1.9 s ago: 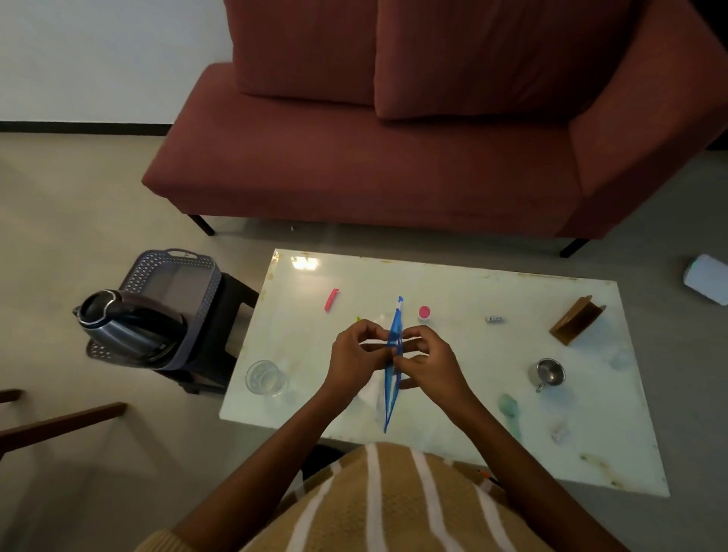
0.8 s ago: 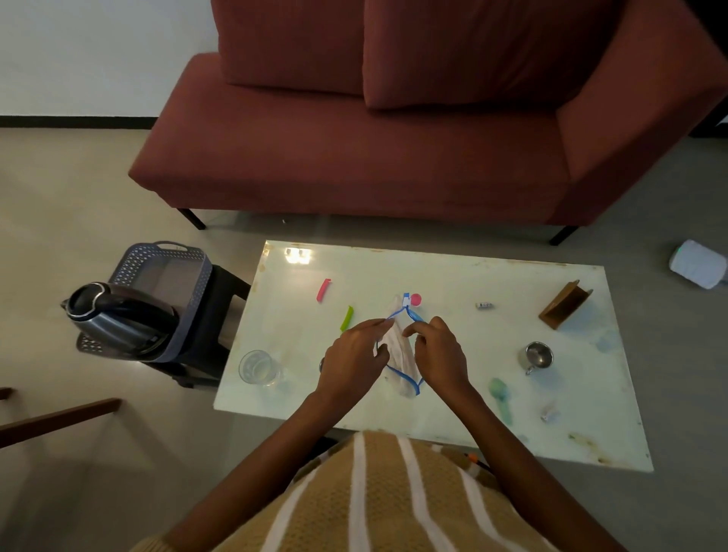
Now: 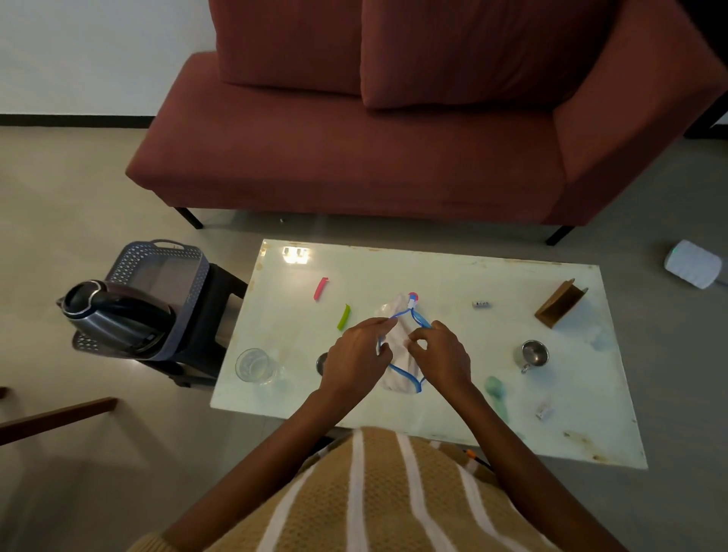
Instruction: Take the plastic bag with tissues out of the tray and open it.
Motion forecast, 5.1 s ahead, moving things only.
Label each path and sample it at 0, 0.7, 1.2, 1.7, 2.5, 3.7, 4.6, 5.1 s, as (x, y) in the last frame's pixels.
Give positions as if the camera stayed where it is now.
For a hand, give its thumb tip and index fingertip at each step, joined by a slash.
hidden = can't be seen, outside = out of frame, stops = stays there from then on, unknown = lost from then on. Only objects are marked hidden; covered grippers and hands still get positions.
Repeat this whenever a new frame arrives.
clear zip bag with blue seal: (403, 347) (405, 354) (416, 370) (409, 365) (413, 367) (418, 342) (426, 343) (439, 338)
white tissue: hidden hidden (412, 341) (412, 340) (423, 336) (404, 351) (401, 348) (338, 322)
left hand: (388, 340)/(394, 311) (397, 349)/(394, 316) (414, 366)/(416, 328) (420, 367)/(408, 332) (429, 366)/(412, 331) (401, 340)/(419, 340) (403, 336)/(406, 332) (312, 297)/(325, 291)
right hand: (408, 334)/(410, 332) (401, 343)/(401, 343) (408, 331)/(410, 332) (427, 328)/(419, 326) (442, 323)/(438, 324) (397, 341)/(421, 310) (437, 327)/(431, 334) (448, 318)/(446, 318)

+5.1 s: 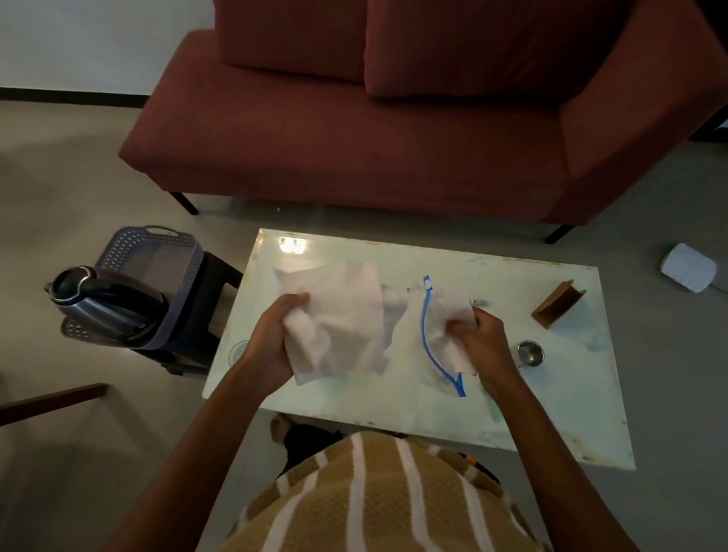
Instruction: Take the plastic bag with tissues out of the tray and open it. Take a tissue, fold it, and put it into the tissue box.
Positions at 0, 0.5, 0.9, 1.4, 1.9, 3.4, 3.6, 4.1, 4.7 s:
clear zip bag with blue seal: (438, 339) (459, 318) (465, 329) (455, 328) (437, 335) (442, 383) (437, 351) (430, 364) (452, 343)
white tissue: (336, 321) (373, 350) (387, 323) (398, 366) (389, 386) (371, 370) (364, 337) (366, 336) (398, 361)
left hand: (310, 294)/(324, 288) (372, 324)/(396, 322) (381, 311)/(370, 303) (392, 325)/(411, 320) (407, 322)/(402, 336) (389, 355)/(392, 330) (372, 315)/(365, 290) (360, 318)/(367, 321) (377, 330)/(384, 335)
right hand: (448, 319)/(446, 319) (469, 292)/(463, 292) (451, 305)/(460, 300) (451, 303)/(461, 303) (441, 320)/(470, 302) (472, 383)/(467, 386) (460, 362)/(453, 363) (442, 389)/(448, 392) (430, 360)/(420, 348)

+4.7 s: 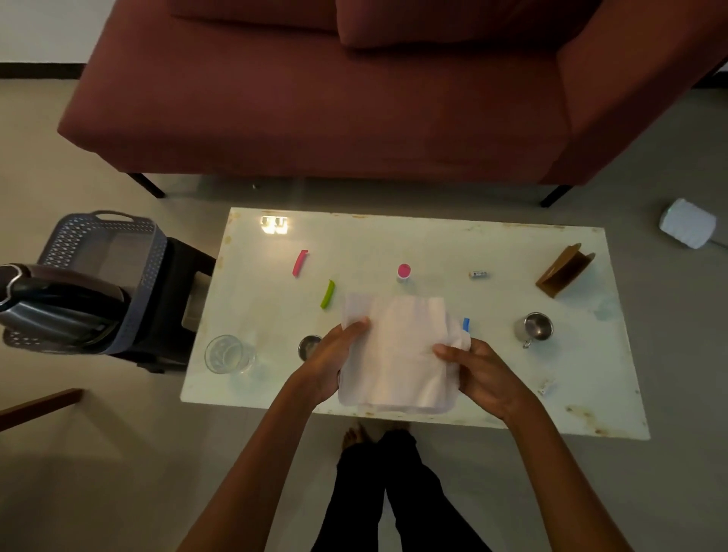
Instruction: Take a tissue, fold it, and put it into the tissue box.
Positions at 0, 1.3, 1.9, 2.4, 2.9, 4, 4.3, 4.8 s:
white tissue: (398, 352) (533, 336) (524, 336) (514, 333) (524, 331) (550, 308) (546, 281) (591, 269)
left hand: (371, 317)/(380, 322) (488, 318)/(511, 319) (489, 319)/(519, 317) (523, 320)/(533, 315) (498, 296)/(517, 308) (524, 295)/(531, 284) (525, 287)/(524, 270) (559, 274)/(557, 262)
right hand: (437, 351)/(423, 334) (586, 305)/(576, 306) (564, 312)/(557, 310) (552, 324)/(568, 282) (549, 310)/(546, 308) (581, 291)/(579, 284) (621, 277)/(568, 275) (599, 266)/(597, 266)

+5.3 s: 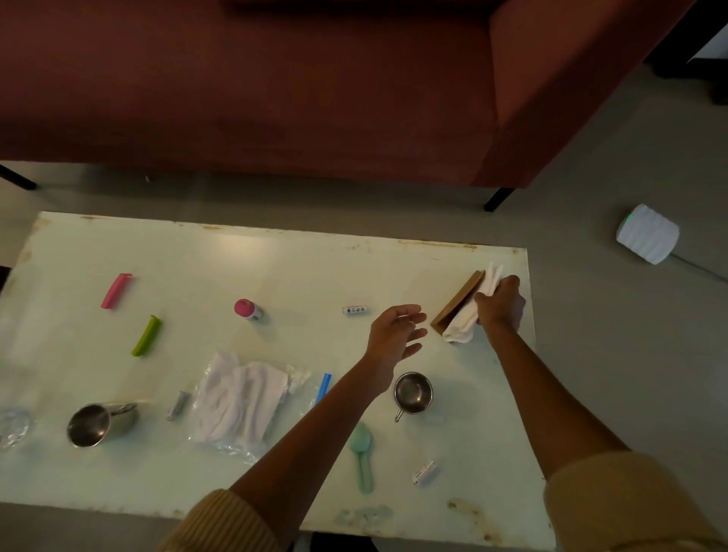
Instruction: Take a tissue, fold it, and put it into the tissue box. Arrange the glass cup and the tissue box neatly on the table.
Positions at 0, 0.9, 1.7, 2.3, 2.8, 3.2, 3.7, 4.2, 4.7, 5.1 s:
white tissue: (472, 307) (477, 309) (477, 309) (477, 309) (477, 309) (477, 309) (477, 309) (477, 309) (474, 293) (352, 251)
brown wooden tissue holder: (457, 303) (457, 303) (457, 303) (457, 303) (457, 303) (457, 303) (457, 303) (457, 303) (459, 293) (341, 262)
clear glass cup: (14, 428) (14, 428) (14, 428) (14, 428) (6, 419) (49, 352) (232, 271) (255, 261) (247, 263) (249, 262)
small bottle with pink lid: (247, 310) (247, 310) (248, 327) (307, 376) stops
left hand: (410, 326)/(424, 311) (253, 398)/(259, 363) (228, 444)/(229, 401) (40, 423)/(36, 397) outside (45, 372)/outside (233, 292)/(216, 242) (263, 280)/(247, 235) (259, 275)/(209, 231) (250, 279)/(224, 239)
right hand: (477, 293)/(496, 286) (316, 365)/(315, 346) (251, 327)/(247, 321) (300, 383)/(302, 363) (300, 369)/(306, 349) (311, 358)/(311, 340) (368, 316)/(365, 301) (457, 300)/(500, 289) (439, 300)/(482, 284) (325, 272)/(359, 252)

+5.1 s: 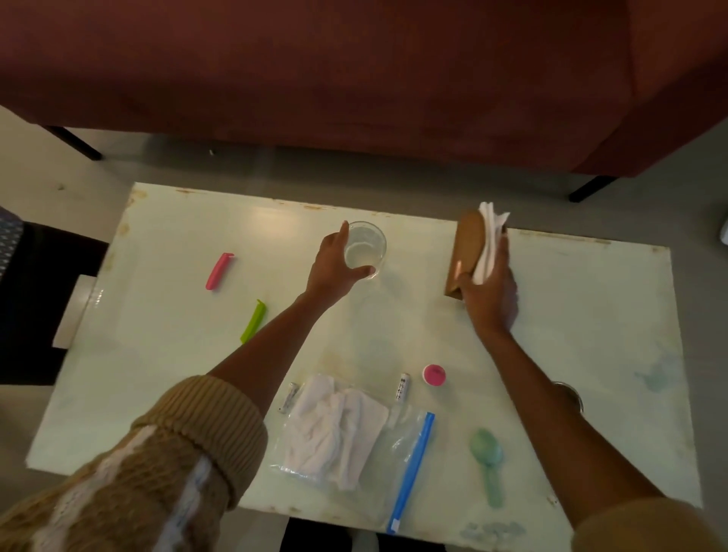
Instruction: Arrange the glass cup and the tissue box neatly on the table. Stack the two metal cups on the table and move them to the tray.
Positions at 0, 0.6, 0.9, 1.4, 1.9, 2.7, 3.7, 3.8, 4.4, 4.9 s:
white tissue: (489, 241) (426, 244) (426, 245) (427, 259) stops
brown wooden tissue holder: (468, 253) (413, 260) stops
small metal cup with handle: (568, 398) (568, 398) (568, 398) (568, 398) (552, 398) (378, 419) outside outside outside outside
small metal cup with handle: (210, 414) (210, 414) (210, 414) (210, 414) (210, 414) (210, 414) (131, 419) (37, 433) outside outside
left hand: (376, 267)/(345, 221) (375, 261)/(344, 220) (375, 260)/(347, 221) (392, 337)/(402, 318) (430, 391)/(446, 387) (402, 464)/(355, 372) outside outside outside outside
right hand: (466, 264)/(504, 243) (409, 275)/(432, 238) (403, 269)/(435, 240) (447, 355)/(449, 338) (528, 412)/(567, 378) (346, 451)/(387, 373) (115, 446)/(145, 389) (20, 460)/(65, 390) outside outside

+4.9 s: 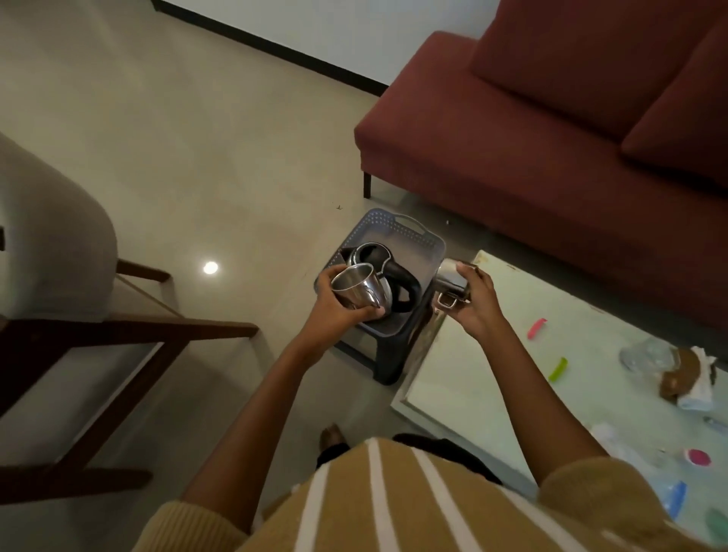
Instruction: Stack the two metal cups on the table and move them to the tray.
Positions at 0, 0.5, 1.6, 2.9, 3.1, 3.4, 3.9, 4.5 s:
small metal cup with handle: (358, 288) (355, 236) (379, 208) (412, 250) (408, 261) (407, 267) (409, 259) (415, 242)
small metal cup with handle: (453, 281) (444, 259) (419, 247) stops
left hand: (382, 313)/(347, 267) (366, 260)/(352, 222) (383, 231)/(379, 201) (385, 231)/(399, 223) (387, 226)/(401, 221) (389, 224)/(402, 220) (388, 222)/(403, 218) (416, 246)/(424, 246)
right hand: (451, 267)/(457, 265) (443, 247)/(451, 250) (416, 257)/(427, 237) (405, 261)/(419, 243) (406, 274)/(414, 258) (409, 291)/(413, 276) (414, 264)/(419, 256) (425, 247)/(420, 245)

